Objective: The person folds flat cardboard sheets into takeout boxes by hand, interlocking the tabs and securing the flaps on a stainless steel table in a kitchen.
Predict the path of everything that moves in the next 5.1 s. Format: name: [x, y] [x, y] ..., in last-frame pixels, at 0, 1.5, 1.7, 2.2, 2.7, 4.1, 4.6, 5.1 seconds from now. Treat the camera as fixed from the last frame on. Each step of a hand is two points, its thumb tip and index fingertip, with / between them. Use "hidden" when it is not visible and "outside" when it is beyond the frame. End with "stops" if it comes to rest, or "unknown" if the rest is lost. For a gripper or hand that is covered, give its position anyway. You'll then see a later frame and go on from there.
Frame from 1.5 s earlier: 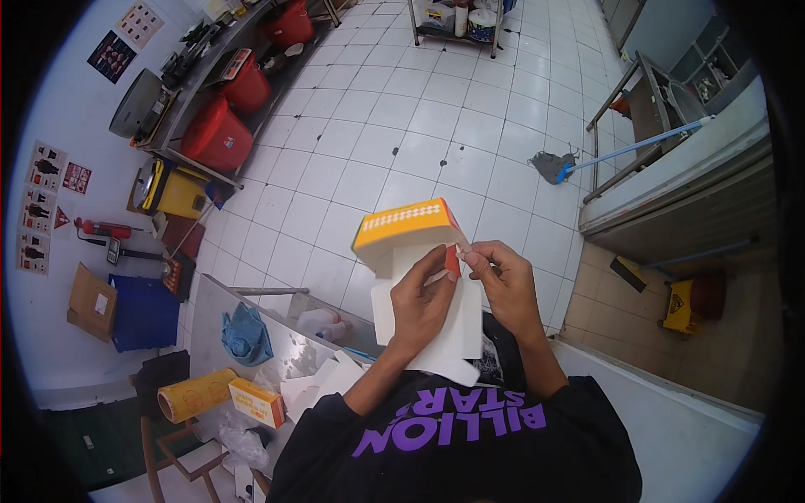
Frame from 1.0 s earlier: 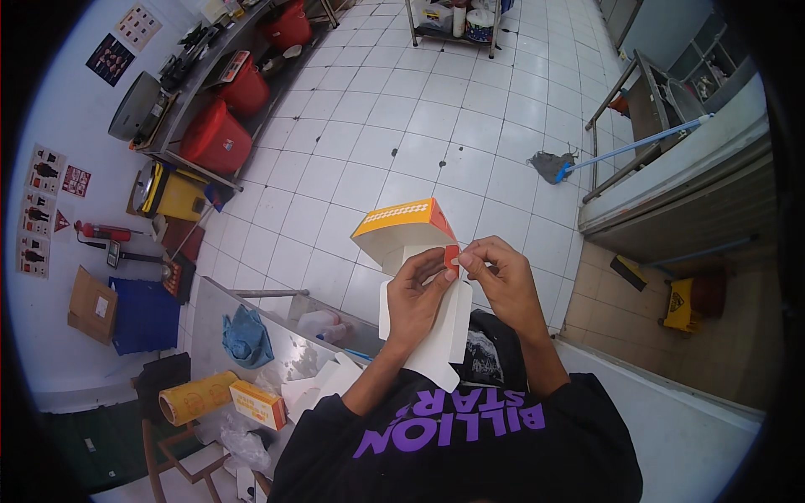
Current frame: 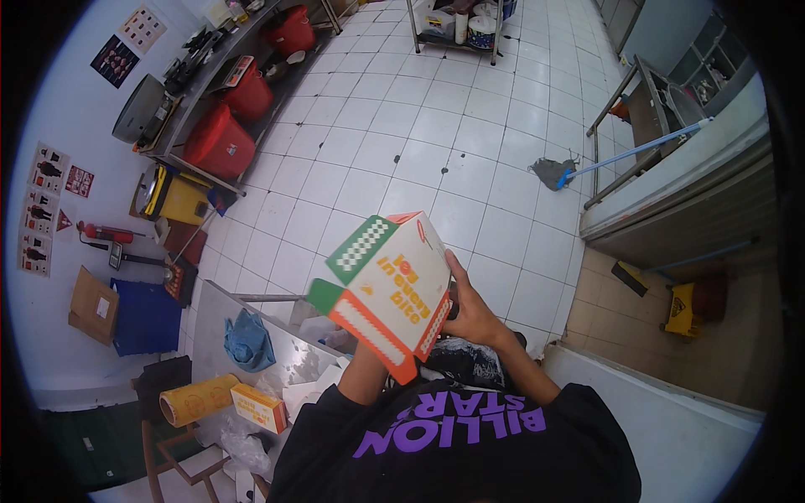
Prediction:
printed cardboard takeout box: [392, 292] [380, 272] [381, 269] [358, 284] [310, 284] [397, 369] [410, 365] [369, 374]
left hand: [395, 264]/[400, 257] [436, 273]/[424, 252] [432, 269]/[420, 248] [397, 269]/[388, 255] [356, 267]/[348, 259] [342, 374]/[330, 357] [347, 354]/[332, 350] [320, 387]/[309, 382]
right hand: [432, 319]/[447, 254] [452, 265]/[453, 257] [451, 260]/[451, 254] [422, 245]/[420, 244] [356, 261]/[342, 248] [366, 307]/[358, 305] [350, 319]/[333, 299] [364, 323]/[356, 322]

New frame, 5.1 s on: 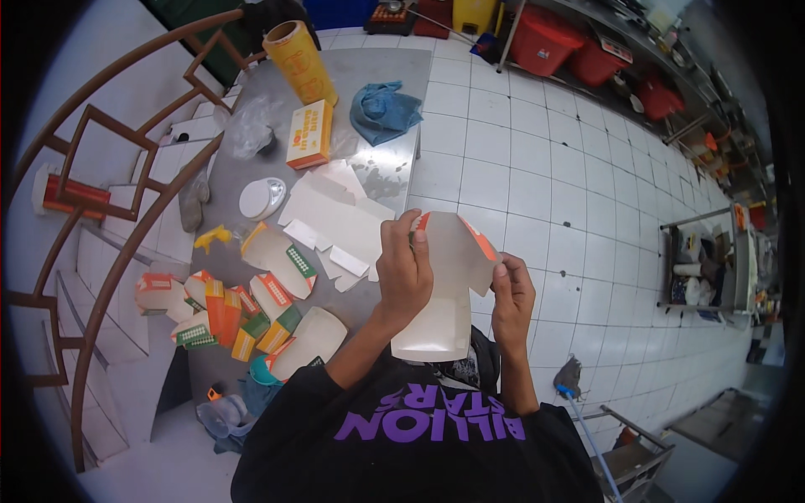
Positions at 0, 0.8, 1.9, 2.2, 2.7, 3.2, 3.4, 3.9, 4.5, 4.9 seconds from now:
printed cardboard takeout box: [444, 282] [446, 264] [442, 291] [449, 288] [450, 277] [448, 286] [446, 283] [452, 260] [454, 272] [456, 272]
left hand: [419, 232]/[415, 214] [461, 262]/[460, 250] [464, 268]/[465, 254] [461, 261]/[461, 245] [465, 259]/[465, 248] [469, 265]/[472, 254] [467, 264]/[468, 251] [471, 264]/[472, 242] [469, 277]/[468, 246] [467, 275]/[470, 248]
right hand: [498, 268]/[490, 254] [494, 274]/[487, 266] [481, 268]/[474, 261] [472, 268]/[475, 256] [481, 264]/[486, 253] [481, 268]/[482, 256] [481, 268]/[481, 256] [481, 263]/[486, 252] stops

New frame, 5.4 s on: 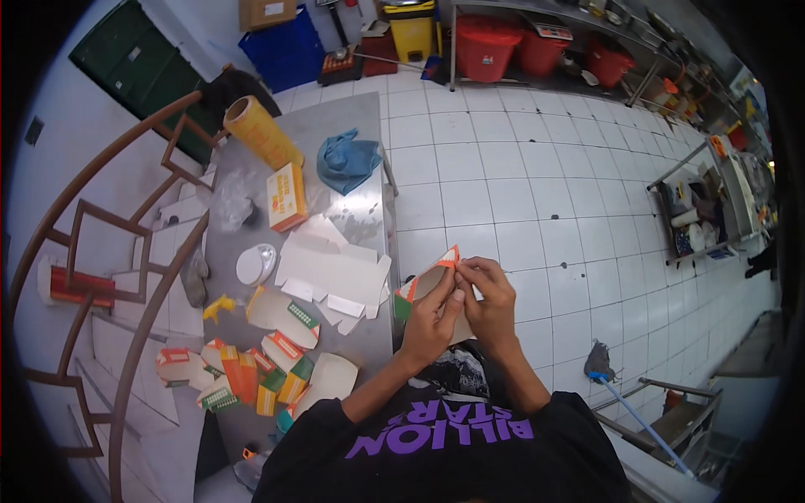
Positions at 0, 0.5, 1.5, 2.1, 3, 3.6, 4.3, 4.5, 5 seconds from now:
printed cardboard takeout box: [435, 292] [438, 303] [456, 289] [458, 310] [464, 297] [469, 289] [324, 328] [262, 344] [260, 321]
left hand: [460, 293]/[455, 266] [455, 284]/[453, 279] [450, 287]/[433, 254] [450, 291]/[446, 267] [458, 289]/[457, 269] [462, 283]/[454, 262] [291, 310]/[284, 306] [238, 342]/[227, 343] [296, 322]/[283, 317]
right hand: [460, 279]/[462, 268] [456, 285]/[459, 261] [500, 259]/[515, 236] [461, 280]/[457, 273] [471, 281]/[471, 270] [465, 266]/[467, 256] [395, 274]/[394, 271] [374, 266]/[379, 245] [361, 255]/[358, 242]

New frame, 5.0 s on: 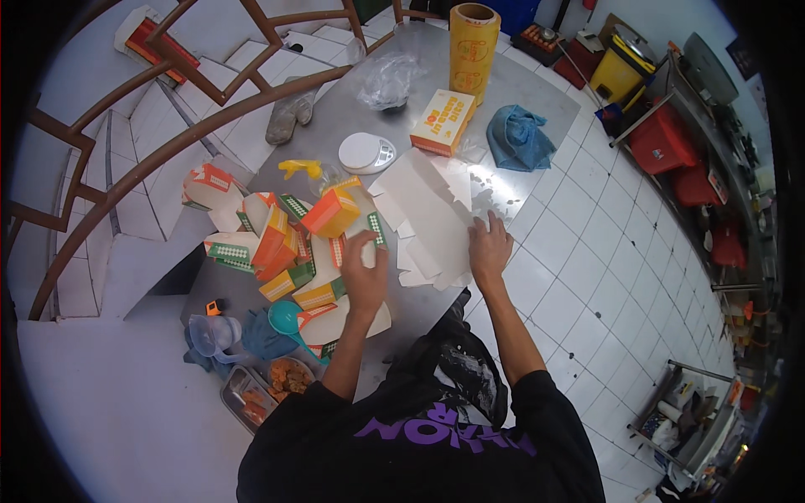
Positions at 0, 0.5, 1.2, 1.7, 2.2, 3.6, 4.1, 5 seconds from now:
foldable cardboard box sheet, white inside: [426, 216] [441, 218] [556, 347] [569, 357] [578, 375] [587, 336] stops
left hand: [381, 249]/[371, 234] [399, 234]/[380, 209] [536, 306]/[554, 261] [567, 297]/[571, 280] [569, 332]/[575, 310] [577, 322]/[581, 292] [576, 337]/[586, 295] [577, 332]/[582, 307]
right hand: [473, 230]/[479, 218] [509, 259]/[511, 250] [588, 344]/[608, 316] [610, 344]/[608, 328] [622, 357]/[611, 343] [593, 347]/[594, 336] [590, 344]/[601, 329] [587, 340]/[598, 328]

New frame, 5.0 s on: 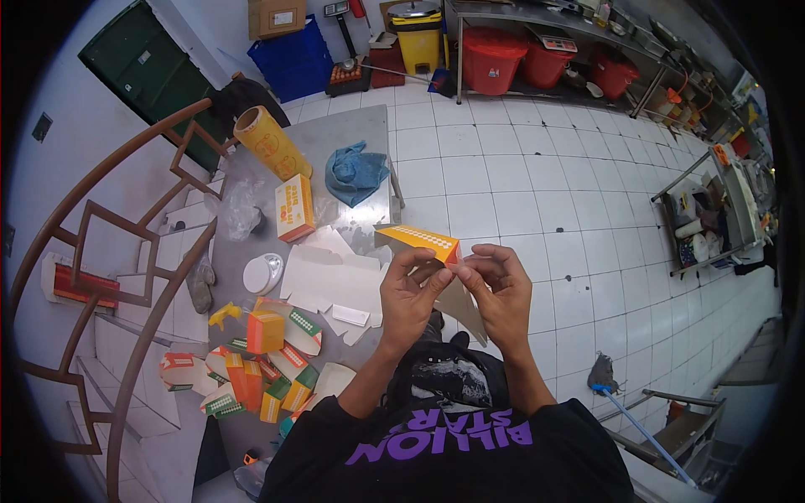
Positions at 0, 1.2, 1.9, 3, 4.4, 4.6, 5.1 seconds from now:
foldable cardboard box sheet, white inside: [440, 273] [447, 259] [466, 258] [432, 256] [449, 288] [450, 291] [452, 300]
left hand: [447, 273]/[434, 252] [446, 295]/[427, 274] [447, 294]/[451, 279] [370, 259]/[367, 240] [430, 308]/[390, 274] [437, 319]/[402, 285] [447, 337]/[416, 304]
right hand: [462, 270]/[470, 252] [498, 263]/[521, 239] [466, 287]/[459, 268] [435, 314]/[439, 297] [427, 318]/[472, 254] [452, 289]/[470, 264] [466, 258]/[450, 262]

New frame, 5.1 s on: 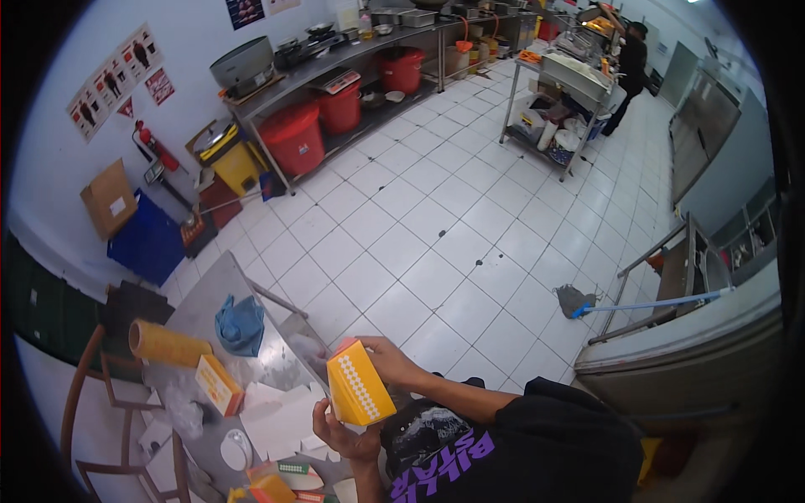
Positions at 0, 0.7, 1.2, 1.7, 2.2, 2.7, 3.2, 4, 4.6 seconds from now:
foldable cardboard box sheet, white inside: [360, 387] [344, 364] [379, 336] [375, 350] [390, 340] [396, 339] [348, 372] [331, 367] [313, 404]
left hand: [382, 415]/[327, 415] [353, 399]/[317, 372] [359, 395]/[332, 386] [328, 389]/[327, 378] [330, 392]/[335, 378] [346, 387]/[342, 377] [323, 389]/[306, 379] [319, 392]/[305, 390] [334, 385]/[325, 374]
right hand: [347, 348]/[340, 358] [343, 372]/[337, 366] [360, 370]/[351, 363] [353, 379]/[347, 368] [369, 378]/[365, 362] [389, 362]/[386, 356] [360, 372]/[354, 357] [370, 334]/[373, 339] [351, 375]/[353, 373]

